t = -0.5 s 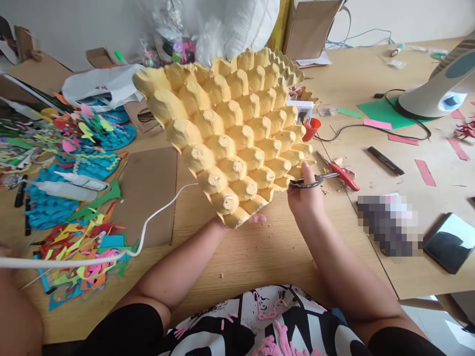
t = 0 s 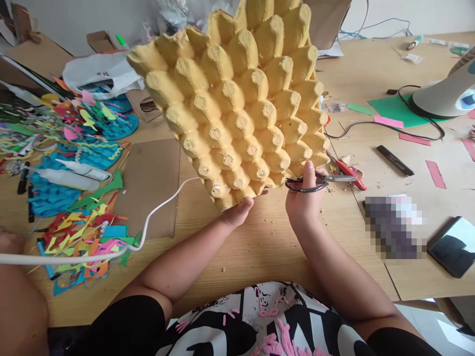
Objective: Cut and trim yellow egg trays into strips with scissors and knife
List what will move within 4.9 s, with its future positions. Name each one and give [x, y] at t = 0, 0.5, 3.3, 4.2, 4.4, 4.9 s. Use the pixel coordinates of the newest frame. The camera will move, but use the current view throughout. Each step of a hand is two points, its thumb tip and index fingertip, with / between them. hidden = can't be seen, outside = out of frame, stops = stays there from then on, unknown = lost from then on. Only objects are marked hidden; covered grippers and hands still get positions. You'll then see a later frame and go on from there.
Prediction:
yellow egg tray: [241, 109] [236, 109] [253, 123] [250, 127] stops
black-handled scissors: [319, 181] [312, 183] [291, 206] [289, 204] stops
right hand: [310, 161]/[316, 171] [298, 167]/[307, 175] [275, 197]/[281, 207] stops

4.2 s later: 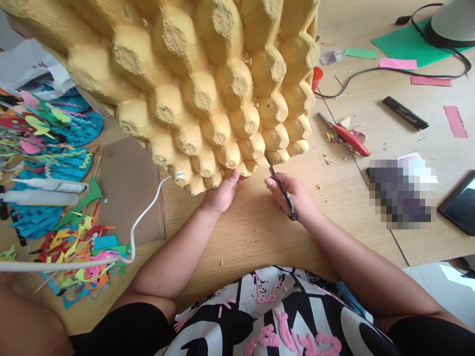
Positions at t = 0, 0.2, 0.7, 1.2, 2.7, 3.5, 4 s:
yellow egg tray: [215, 99] [216, 99] [216, 102] [216, 101] [225, 100] [225, 97] [229, 94]
left hand: [237, 167]/[236, 144] [236, 167]/[238, 145] [237, 167]/[236, 144] [238, 169]/[238, 144] [237, 166]/[247, 159] [233, 166]/[242, 153] [228, 164]/[241, 159]
right hand: [261, 180]/[273, 191] [259, 182]/[271, 191] [260, 182]/[273, 192] [262, 185]/[275, 193] [262, 184]/[272, 190] [263, 190]/[270, 191] [264, 189]/[271, 182]

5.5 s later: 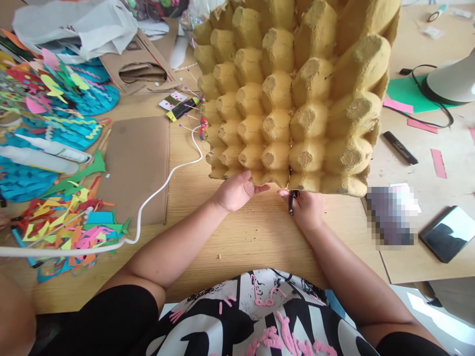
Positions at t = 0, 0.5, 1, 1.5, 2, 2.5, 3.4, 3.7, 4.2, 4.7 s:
yellow egg tray: [286, 104] [285, 105] [268, 93] [253, 89] [269, 88] [289, 106] [293, 114] [293, 116] [294, 119] [301, 120]
black-handled scissors: [291, 198] [291, 197] [288, 200] [300, 184] [309, 192] [309, 192] hidden hidden hidden hidden
left hand: [252, 169]/[261, 162] [254, 168]/[259, 165] [240, 158]/[249, 159] [242, 160]/[249, 159] [251, 168]/[254, 154] [260, 179]/[259, 156] [244, 162]/[255, 154] [244, 162]/[255, 156] [242, 163]/[254, 161] [245, 165]/[256, 160]
right hand: [278, 187]/[288, 196] [277, 188]/[287, 196] [272, 199]/[280, 195] [298, 189]/[304, 177] [326, 166]/[316, 166] [325, 178]/[322, 151] [311, 184]/[306, 159] [312, 187]/[302, 165] [314, 192]/[306, 168] [331, 193]/[313, 172]

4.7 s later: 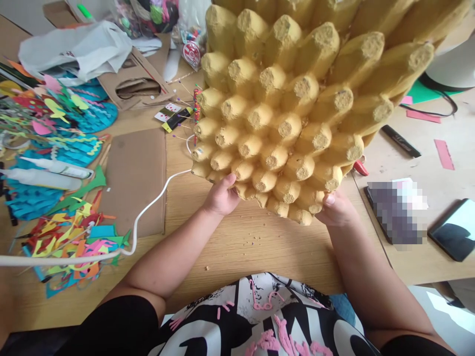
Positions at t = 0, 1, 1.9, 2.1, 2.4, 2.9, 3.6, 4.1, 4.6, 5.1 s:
yellow egg tray: [286, 124] [265, 134] [254, 140] [257, 146] stops
right hand: [321, 195]/[304, 174] [329, 184]/[310, 164] [309, 175]/[294, 166] [313, 180]/[298, 171] [308, 180]/[293, 168] [308, 180]/[294, 174] [308, 182]/[290, 171] [310, 181]/[291, 169] [313, 181]/[289, 164] [317, 184]/[290, 167]

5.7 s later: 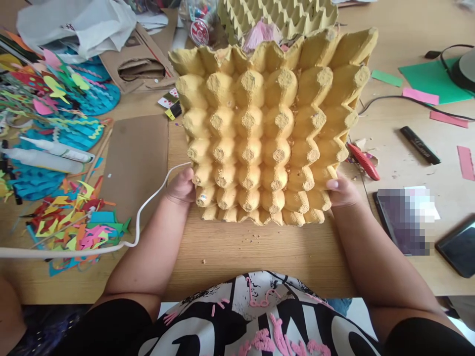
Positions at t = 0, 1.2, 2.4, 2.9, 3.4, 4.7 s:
yellow egg tray: [269, 138] [264, 142] [247, 158] stops
left hand: [192, 166]/[212, 160] [265, 197]/[264, 150] [258, 195]/[256, 158] [261, 196]/[260, 161] [264, 199]/[260, 161] [260, 196]/[259, 161]
right hand: [323, 181]/[304, 165] [309, 190]/[293, 174] [272, 197]/[276, 159] [274, 196]/[275, 160] [272, 198]/[273, 167] [273, 195]/[275, 165]

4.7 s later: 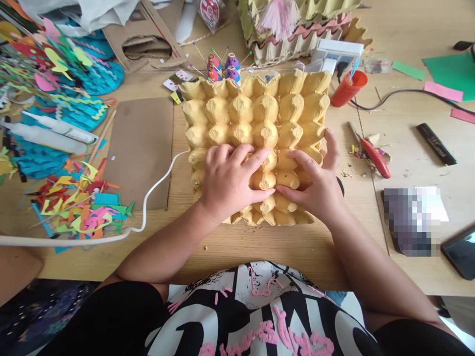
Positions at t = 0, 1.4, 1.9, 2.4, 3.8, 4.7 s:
yellow egg tray: [256, 148] [257, 147] [259, 145] [259, 144] [259, 136] [242, 142]
left hand: [267, 187]/[269, 150] [269, 187]/[268, 152] [271, 188]/[268, 151] [268, 188]/[269, 150] [272, 199]/[273, 143] [252, 159]/[234, 85]
right hand: [280, 187]/[285, 155] [279, 188]/[290, 155] [281, 188]/[292, 154] [281, 190]/[294, 152] [282, 194]/[301, 151] [273, 198]/[279, 165]

